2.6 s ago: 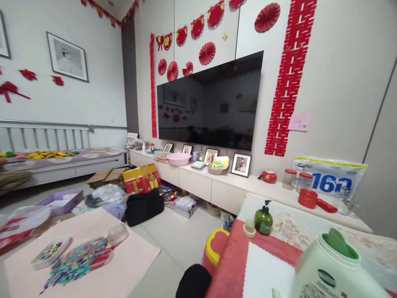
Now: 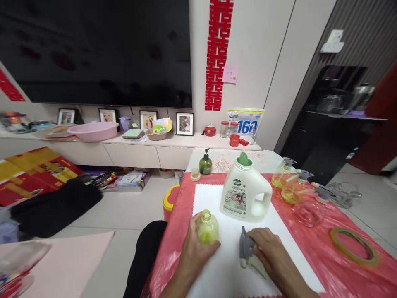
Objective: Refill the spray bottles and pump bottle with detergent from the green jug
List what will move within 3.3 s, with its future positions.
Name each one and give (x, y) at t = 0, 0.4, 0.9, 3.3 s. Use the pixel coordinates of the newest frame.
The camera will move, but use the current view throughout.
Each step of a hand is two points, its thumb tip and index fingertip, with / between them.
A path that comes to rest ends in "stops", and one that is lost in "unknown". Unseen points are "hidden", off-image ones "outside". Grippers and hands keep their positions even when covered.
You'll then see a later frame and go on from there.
pale green detergent jug: (244, 193) (244, 193) (241, 193) (238, 224)
yellow-green clear spray bottle body: (207, 229) (203, 222) (205, 221) (211, 218)
grey and green trigger spray head: (248, 251) (244, 259) stops
left hand: (213, 237)/(201, 213) (211, 227)/(199, 209) (212, 228)/(199, 210) (217, 232)/(204, 207)
right hand: (255, 249)/(245, 240) (270, 222)/(267, 215) (256, 194)/(257, 193) (287, 202)/(272, 198)

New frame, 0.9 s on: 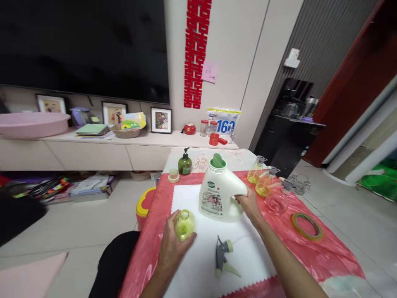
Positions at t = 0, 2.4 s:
pale green detergent jug: (220, 194) (216, 227)
right hand: (233, 191)/(234, 190) (260, 197)/(247, 194)

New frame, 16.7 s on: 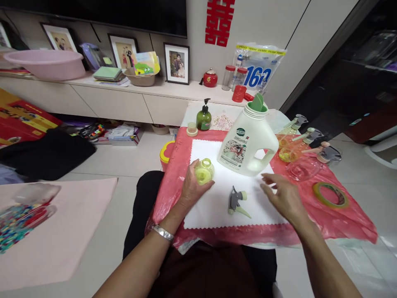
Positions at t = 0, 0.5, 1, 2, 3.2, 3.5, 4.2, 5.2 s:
yellow-green clear spray bottle body: (204, 171) (204, 171) (204, 173) (212, 185) (211, 187) (210, 190) stops
grey and green trigger spray head: (236, 201) (236, 201) (304, 177) (235, 170) (220, 176) (219, 175) (216, 176) (212, 175)
left hand: (212, 181)/(197, 161) (211, 183)/(198, 161) (209, 187)/(200, 163) (219, 199)/(206, 171) (218, 203)/(205, 171) (209, 181)/(211, 172) (210, 175)/(212, 172) (215, 178)/(209, 175)
right hand: (263, 184)/(261, 176) (246, 198)/(239, 194) (278, 174)/(279, 162) (223, 174)/(222, 164) (215, 179)/(212, 179) (216, 179)/(211, 177) (218, 178)/(210, 170) (211, 181)/(211, 177)

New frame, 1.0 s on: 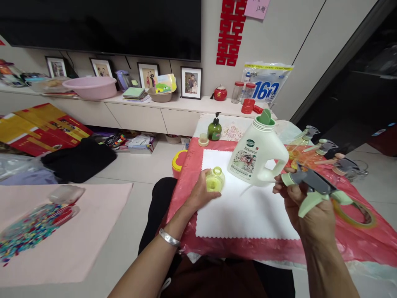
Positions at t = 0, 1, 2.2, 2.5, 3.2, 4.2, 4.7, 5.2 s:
yellow-green clear spray bottle body: (215, 180) (222, 193) (221, 195) (221, 197) stops
grey and green trigger spray head: (313, 186) (245, 178) (231, 184) (230, 183) (227, 183) (223, 182) stops
left hand: (220, 195)/(211, 172) (230, 208)/(216, 180) (229, 211)/(216, 180) (220, 188)/(223, 179) (222, 182)/(223, 180) (226, 185)/(220, 183) (225, 186)/(220, 182) (222, 181)/(221, 178)
right hand: (288, 183)/(289, 171) (234, 182)/(233, 172) (226, 186)/(224, 187) (227, 186)/(222, 184) (229, 186)/(221, 178) (222, 188)/(222, 185) (221, 190)/(221, 182) (226, 188)/(222, 182)

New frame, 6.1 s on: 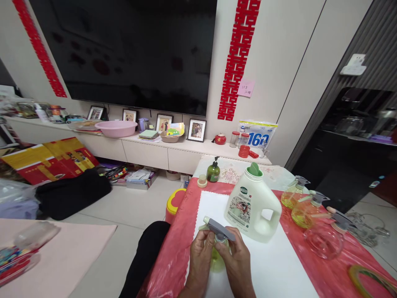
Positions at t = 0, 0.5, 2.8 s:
left hand: (215, 232)/(217, 233) (215, 233)/(214, 226) (221, 266)/(223, 234)

